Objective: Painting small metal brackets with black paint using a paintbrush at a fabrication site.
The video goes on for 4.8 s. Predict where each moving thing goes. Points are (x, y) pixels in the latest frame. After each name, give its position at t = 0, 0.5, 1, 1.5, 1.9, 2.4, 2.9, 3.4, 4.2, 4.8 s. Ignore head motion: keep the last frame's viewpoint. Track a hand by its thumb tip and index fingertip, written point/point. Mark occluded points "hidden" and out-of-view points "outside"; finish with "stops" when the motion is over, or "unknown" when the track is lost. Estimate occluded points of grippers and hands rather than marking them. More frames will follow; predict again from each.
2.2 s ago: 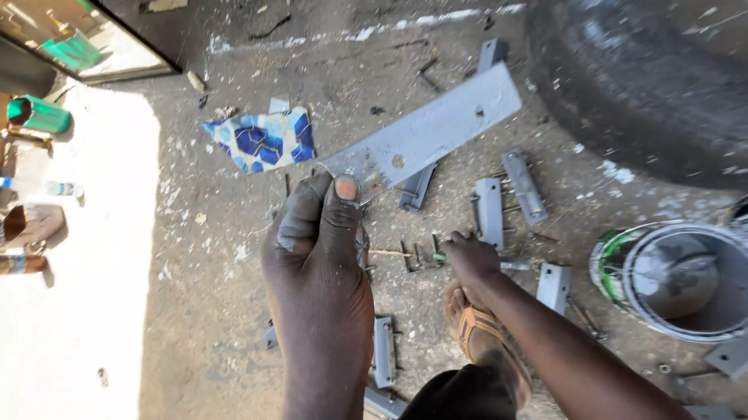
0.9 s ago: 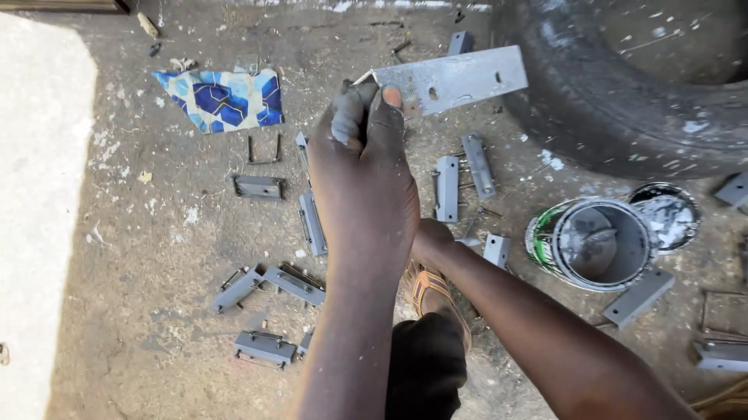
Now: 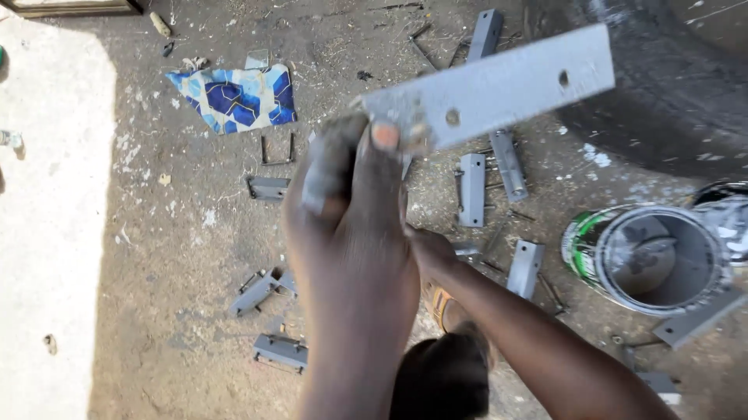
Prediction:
grey metal angle bracket: (489, 91) outside outside outside outside outside outside outside outside outside
paintbrush with green-tipped handle: (460, 251) outside hidden hidden hidden outside outside outside outside outside
left hand: (386, 127)/(408, 152) outside outside outside outside outside outside outside outside outside
right hand: (402, 246)/(405, 243) outside unknown

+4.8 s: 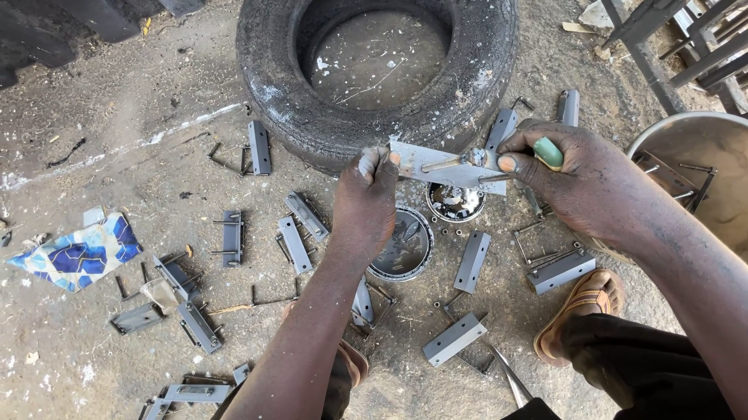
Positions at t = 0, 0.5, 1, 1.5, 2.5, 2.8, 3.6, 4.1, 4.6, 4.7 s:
grey metal angle bracket: (448, 168) (446, 169) (441, 171) (437, 172) (445, 183) (443, 175) (443, 184) (453, 184) (449, 161) (445, 156)
paintbrush with green-tipped handle: (548, 155) (540, 159) (514, 170) (496, 175) (499, 166) (509, 168) (495, 179) (500, 176) (493, 186) (523, 159)
square metal U-bolt: (475, 162) (472, 168) (460, 176) (455, 179) (458, 178) (463, 154) (459, 176) (468, 166) (460, 162) (460, 154)
left hand: (392, 156)/(398, 178) (390, 159)/(389, 180) (402, 164)/(407, 181) (410, 169)/(412, 181) (407, 176)/(413, 189) (398, 174)/(407, 188) (405, 184)/(411, 210) (428, 178)/(413, 189) (406, 166)/(401, 191) (402, 164)/(402, 185)
right hand: (499, 156)/(498, 176) (500, 166)/(496, 184) (474, 165)/(473, 181) (475, 179)/(479, 182) (469, 174)/(472, 149) (489, 168)/(488, 167) (474, 178)/(479, 171) (502, 172)/(482, 162) (496, 171)/(474, 162) (504, 154)/(492, 147)

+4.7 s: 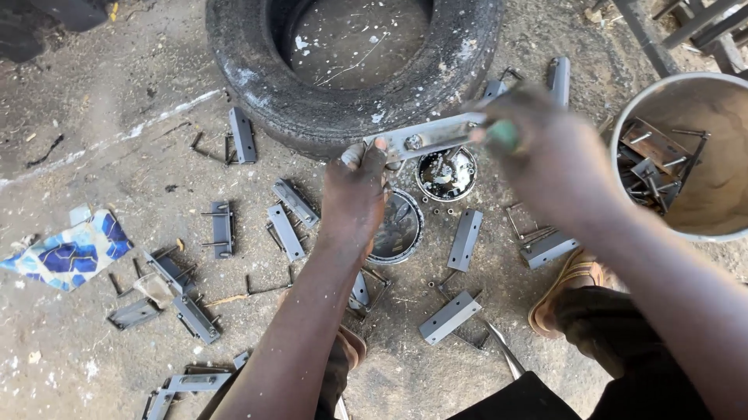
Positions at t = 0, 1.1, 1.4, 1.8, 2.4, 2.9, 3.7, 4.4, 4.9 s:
grey metal angle bracket: (424, 136) (405, 117) (388, 108) (410, 161) (414, 140) (405, 154) (410, 169) (330, 297) (294, 323)
paintbrush with green-tipped handle: (504, 136) (491, 122) (579, 81) (486, 154) (466, 222) (467, 221) (435, 196) (489, 152) (422, 204)
square metal U-bolt: (439, 134) (417, 111) (398, 103) (420, 161) (414, 137) (398, 134) (389, 153) (339, 271) (314, 281)
left hand: (380, 147)/(381, 170) (354, 130)/(361, 157) (333, 126)/(346, 147) (375, 153)/(381, 173) (356, 151)/(377, 170) (345, 155)/(362, 170) (415, 183)/(376, 189) (336, 301)/(312, 263) (296, 340)/(270, 286)
right hand: (482, 132)/(472, 125) (538, 79)/(536, 105) (634, 37)/(605, 69) (456, 160)/(444, 146) (438, 177)/(438, 170) (427, 176)/(429, 179) (414, 210)/(415, 211) (492, 125)/(497, 165) (425, 208)/(417, 208)

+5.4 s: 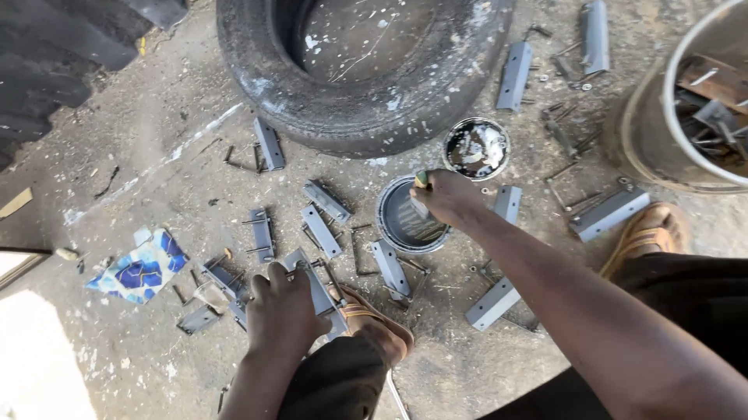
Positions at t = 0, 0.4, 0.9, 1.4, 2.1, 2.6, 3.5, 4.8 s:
grey metal angle bracket: (317, 292) (329, 278) (333, 268) (401, 259) (409, 276) (403, 273) (419, 248) (431, 219)
paintbrush with green-tipped handle: (421, 194) (407, 193) (418, 191) (473, 128) (466, 101) (457, 97) (461, 115) (439, 190)
square metal U-bolt: (328, 283) (336, 262) (346, 254) (403, 248) (417, 269) (414, 266) (431, 242) hidden
left hand: (329, 325)/(297, 278) (340, 296)/(298, 268) (338, 294)/(307, 256) (391, 303)/(346, 223) (410, 324)/(391, 219) (405, 327)/(385, 219) (393, 275)/(413, 232) (434, 280)/(451, 257)
right hand: (412, 190)/(421, 191) (400, 196)/(412, 204) (412, 202)/(418, 199) (504, 107)/(498, 112) (500, 74)/(476, 73) (488, 73)/(464, 76) (448, 102)/(461, 117) (424, 184)/(435, 168)

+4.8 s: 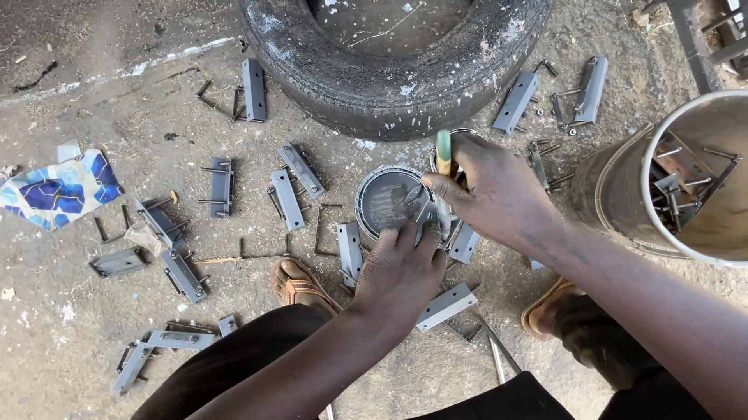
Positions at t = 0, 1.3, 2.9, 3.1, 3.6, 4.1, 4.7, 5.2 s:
grey metal angle bracket: (421, 212) (423, 217) (223, 252) (209, 242) (202, 261) (205, 282) (237, 265) (233, 260)
paintbrush with green-tipped handle: (444, 184) (468, 164) hidden hidden (292, 243) (248, 230) (266, 224) (265, 229)
square metal U-bolt: hidden hidden (224, 270) (212, 256) (210, 273) (194, 267) (234, 280) (229, 278)
square metal U-bolt: (264, 255) (264, 255) (264, 255) (264, 255) (252, 253) (227, 238) (241, 235) (241, 239)
left hand: (408, 273)/(431, 254) (397, 288)/(425, 251) (213, 252)/(238, 267) (200, 240)/(223, 250) (199, 273)/(218, 264) (187, 292)/(208, 284) (215, 270)/(256, 276) (210, 269)/(243, 282)
right hand: (433, 174)/(444, 162) (471, 142)/(483, 164) unknown

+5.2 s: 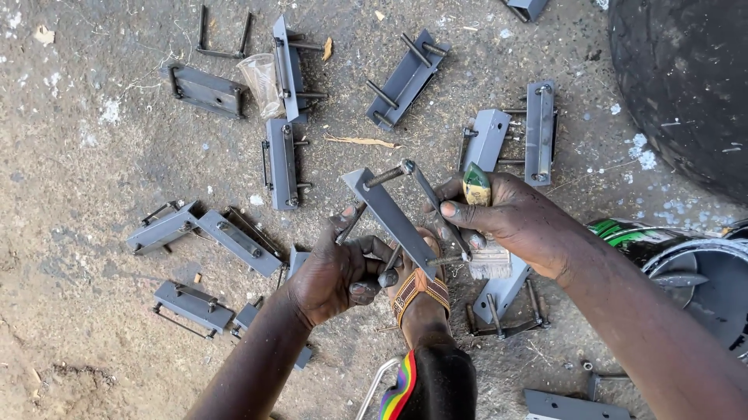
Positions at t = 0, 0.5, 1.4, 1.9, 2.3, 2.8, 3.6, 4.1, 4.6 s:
grey metal angle bracket: (389, 219) (388, 219) (391, 216) (390, 217) (388, 212) (380, 210) (355, 198) (406, 216) (379, 195)
paintbrush with green-tipped handle: (483, 217) (475, 215) (483, 216) (461, 215) (448, 204) (433, 212) (510, 215) (446, 187) (406, 184)
square metal U-bolt: (369, 241) (367, 240) (373, 235) (367, 239) (369, 232) (366, 234) (373, 192) (404, 218) (375, 197)
square metal U-bolt: (437, 208) (428, 208) (436, 205) (415, 213) (404, 205) (392, 209) (346, 192) (420, 196) (388, 176)
left hand: (351, 210)/(385, 260) (347, 207)/(382, 258) (351, 207)/(385, 258) (350, 204)/(391, 249) (359, 200)/(389, 243) (354, 199)/(383, 245) (351, 205)/(349, 233) (385, 192)/(405, 229) (342, 172)/(373, 214)
right hand: (443, 210)/(435, 207) (435, 211)/(422, 201) (442, 209)/(434, 210) (424, 217)/(418, 216) (420, 218)/(413, 213) (414, 225)/(415, 220) (485, 222)/(475, 216) (417, 230)/(427, 171) (380, 219)/(398, 174)

